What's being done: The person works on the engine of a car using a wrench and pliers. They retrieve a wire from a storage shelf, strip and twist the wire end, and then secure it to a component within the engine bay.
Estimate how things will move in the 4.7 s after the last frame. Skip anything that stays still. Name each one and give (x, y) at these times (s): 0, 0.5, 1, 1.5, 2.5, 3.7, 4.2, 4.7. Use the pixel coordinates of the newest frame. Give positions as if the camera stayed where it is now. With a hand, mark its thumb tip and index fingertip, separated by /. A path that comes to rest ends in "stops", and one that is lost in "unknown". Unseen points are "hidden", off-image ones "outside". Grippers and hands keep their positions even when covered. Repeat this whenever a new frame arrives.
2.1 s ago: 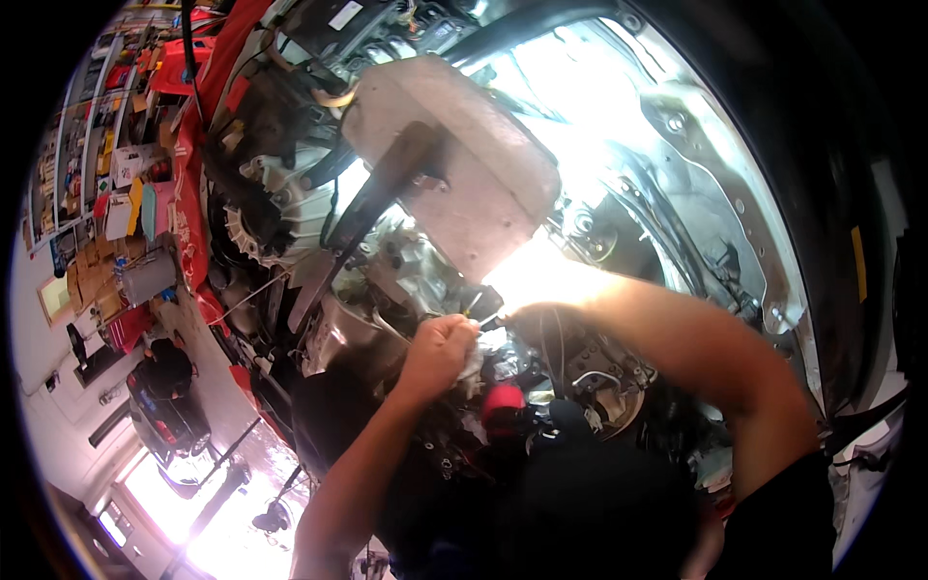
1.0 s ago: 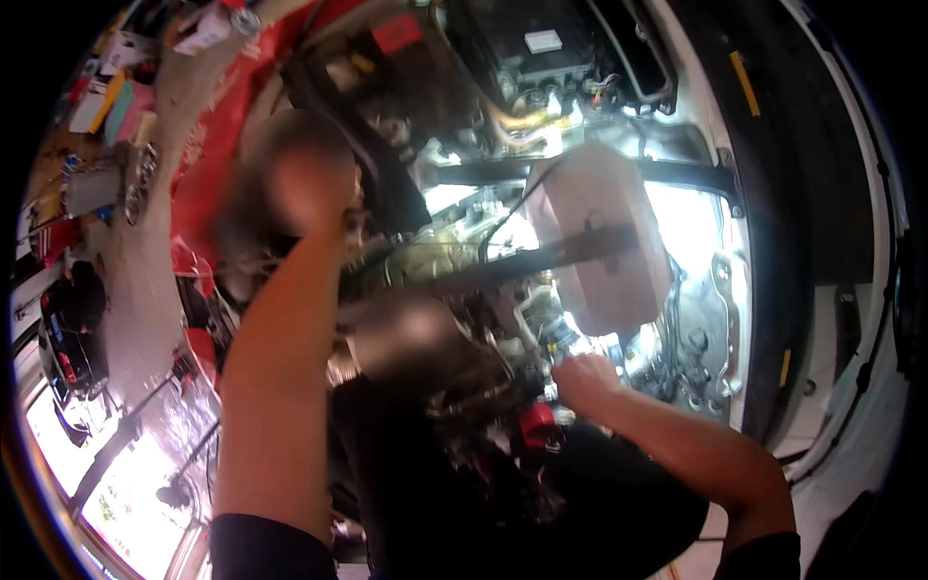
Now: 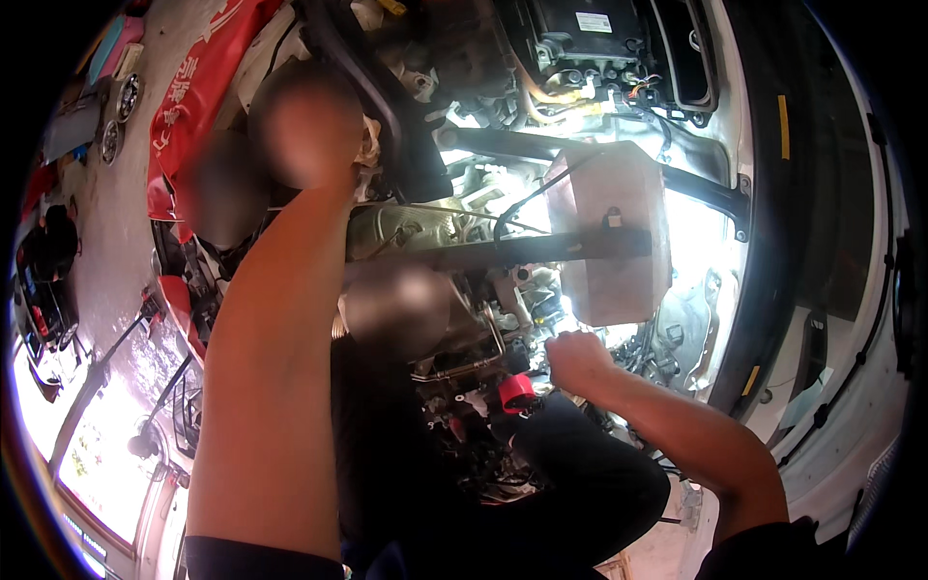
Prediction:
white plastic zip tie: hidden hidden (673, 414) (699, 422) (577, 481) hidden hidden hidden
crumpled beige rag: (368, 142) (351, 129) (462, 300) (649, 460) (555, 518) (255, 498) hidden hidden
left hand: (322, 90)/(313, 97) (306, 86)/(296, 97) (527, 299)/(520, 275) (659, 436)/(652, 431) (552, 497)/(562, 476) (246, 492)/(256, 496) (93, 407)/(102, 411) (118, 155)/(123, 158)
right hand: (561, 366)/(561, 364) (616, 402)/(614, 414) (708, 425)/(689, 440) (720, 437)/(711, 446) (585, 482)/(593, 486) (48, 380)/(46, 359) unknown

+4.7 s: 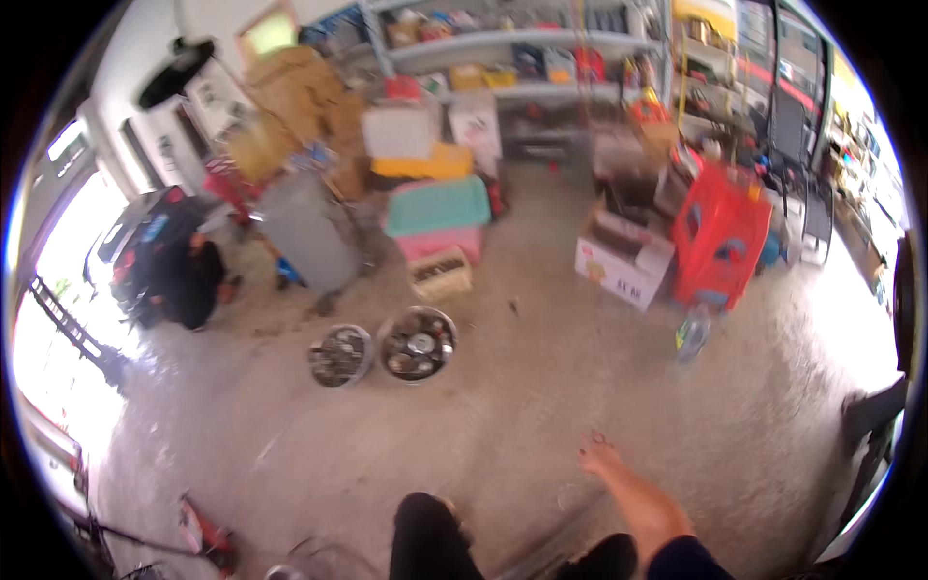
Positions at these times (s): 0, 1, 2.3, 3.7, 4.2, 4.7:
white plastic zip tie: hidden hidden (545, 59) (529, 48) (533, 48) (520, 35)
crumpled beige rag: hidden hidden (516, 64) (550, 44) (545, 47) (543, 57)
left hand: (419, 539)/(419, 545) (340, 364)/(337, 379) (524, 56)/(526, 63) (540, 43)/(548, 43) (540, 42)/(546, 47) (523, 34)/(527, 44)
right hand: (580, 443)/(592, 427) (676, 506)/(674, 501) (521, 59)/(532, 71) (549, 43)/(552, 49) (542, 45)/(545, 54) (540, 52)/(549, 62)

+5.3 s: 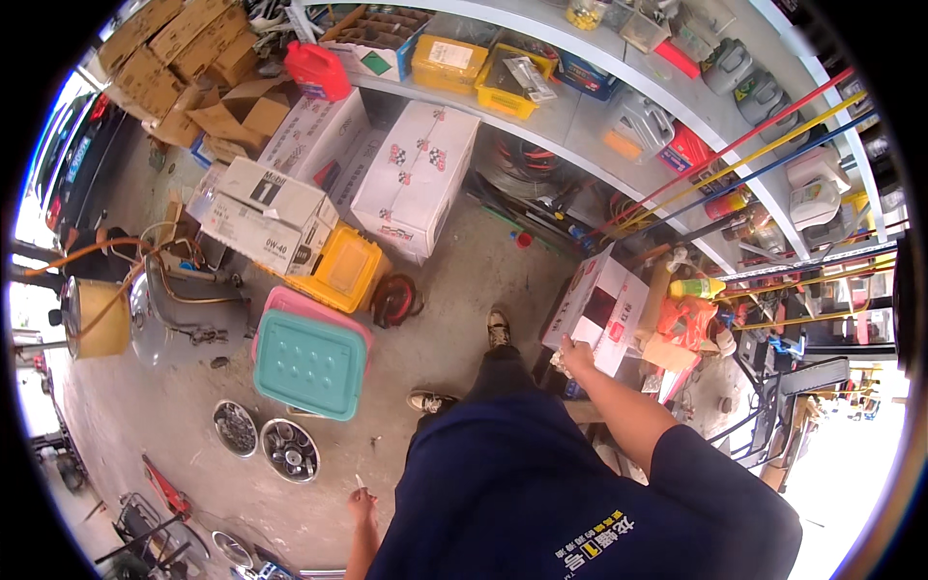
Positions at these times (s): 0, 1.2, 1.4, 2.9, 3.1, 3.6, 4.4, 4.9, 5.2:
white plastic zip tie: (360, 483) hidden hidden hidden hidden (501, 244) hidden hidden hidden
crumpled beige rag: (561, 361) (485, 316) (492, 317) (526, 232) (525, 234) (509, 261) (440, 392) hidden hidden
left hand: (364, 485)/(367, 486) (464, 304)/(476, 308) (477, 305)/(487, 308) (524, 223)/(534, 228) (521, 225)/(528, 230) (501, 252)/(506, 257) (417, 393)/(417, 391) outside/(287, 543) outside/(257, 574)
right hand: (562, 333)/(564, 352) (536, 237)/(539, 238) (573, 181)/(579, 179) (536, 234)/(529, 226) (533, 242)/(524, 234) (517, 276)/(507, 264) (426, 371)/(434, 391) (281, 540)/(307, 536) outside

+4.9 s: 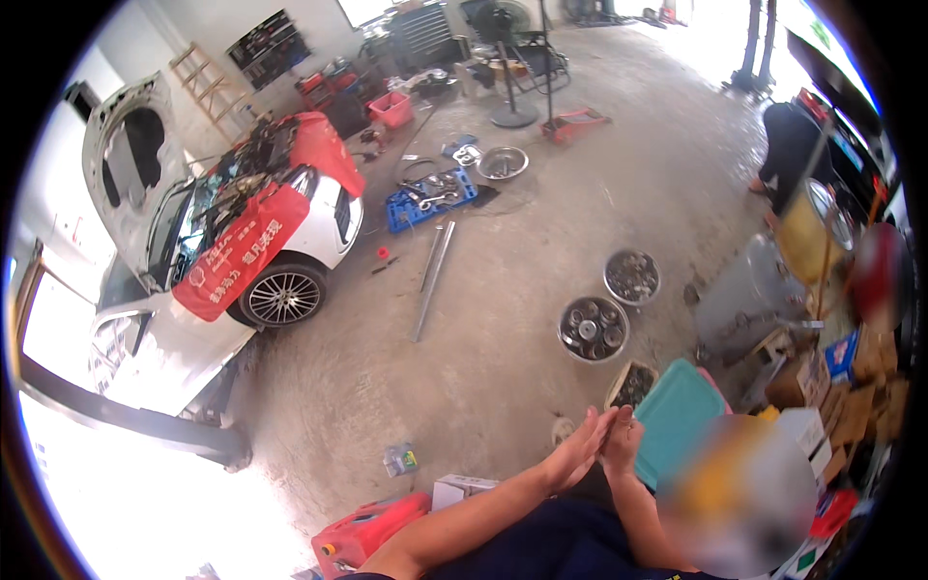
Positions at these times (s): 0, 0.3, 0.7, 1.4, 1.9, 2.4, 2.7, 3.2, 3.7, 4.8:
left hand: (583, 406)/(619, 411) (538, 261)/(563, 279) (436, 151)/(465, 152) (370, 194)/(368, 202) (382, 199)/(383, 204) (356, 140)/(358, 144) (339, 118)/(340, 122) (325, 86)/(328, 88) (302, 83)/(309, 81) (286, 86)/(288, 86)
right hand: (627, 408)/(608, 431) (562, 250)/(555, 258) (486, 150)/(481, 169) (585, 191)/(579, 198) (478, 85)/(480, 87) (448, 84)/(449, 87) (463, 91)/(463, 94) (365, 73)/(362, 75) (319, 84)/(317, 88) (303, 72)/(300, 76)

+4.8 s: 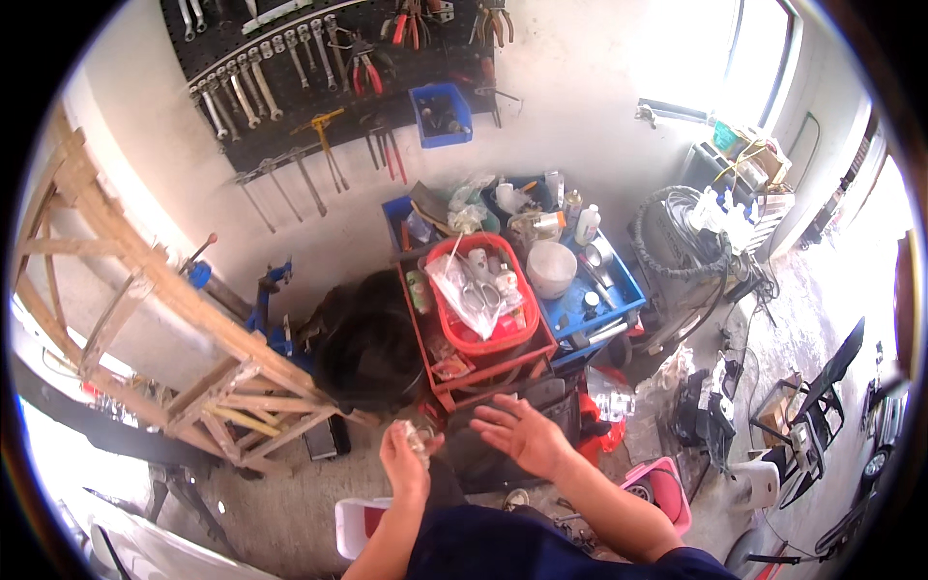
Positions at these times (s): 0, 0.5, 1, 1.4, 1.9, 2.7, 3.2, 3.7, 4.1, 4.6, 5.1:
crumpled beige rag: (418, 439) (368, 397) (386, 325) (418, 238) (349, 283) hidden hidden hidden hidden hidden hidden
dirty work glove: (531, 228) (516, 223) (487, 205) (399, 185) (298, 242) hidden hidden hidden (393, 284) (592, 466) (575, 473)
brown-handled pliers: (493, 20) (493, 20) (493, 20) (493, 20) (493, 20) (512, 16) (515, 16) (478, 28) (517, 432) outside outside
left hand: (395, 426)/(410, 427) (369, 384)/(373, 386) (398, 301)/(409, 299) (433, 227)/(433, 224) (341, 286)/(348, 295) (343, 311)/(350, 318) (344, 324)/(352, 330) (336, 358)/(344, 364) (395, 323)/(407, 333) (577, 418)/(580, 427) (565, 453)/(560, 447)
right hand: (521, 398)/(494, 397) (534, 244)/(546, 241) (545, 239)/(540, 226) (464, 246)/(465, 236) (458, 110)/(459, 108) (501, 35)/(516, 37) (507, 28)/(518, 23) (480, 49)/(490, 59) (527, 462)/(522, 456) outside outside

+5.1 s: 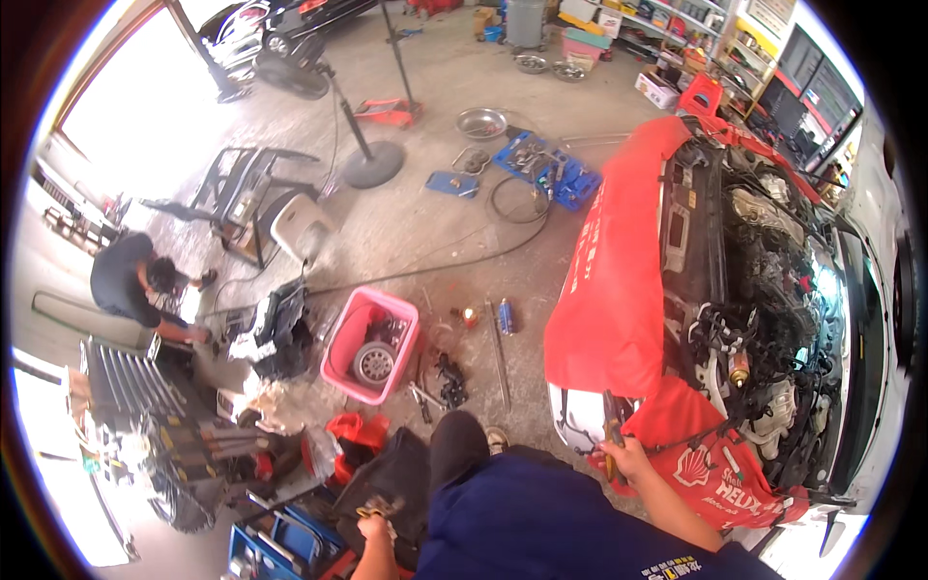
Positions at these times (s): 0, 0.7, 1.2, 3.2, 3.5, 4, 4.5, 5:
dirty work glove: (377, 512) (414, 285) (469, 113) (584, 24) (617, 25) (624, 43) stops
brown-handled pliers: (612, 432) (589, 235) (619, 148) (669, 52) (667, 46) (663, 45) (637, 44) (635, 41)
left hand: (375, 509)/(376, 512) (399, 284)/(403, 292) (467, 113)/(467, 119) (577, 15)/(579, 20) (615, 21)/(617, 24) (621, 37)/(622, 43) stops
right hand: (601, 445)/(599, 447) (584, 262)/(581, 265) (611, 168)/(609, 176) (667, 60)/(667, 61) (666, 54)/(665, 55) (663, 49)/(663, 51) (636, 48)/(635, 51) (636, 46)/(636, 48)

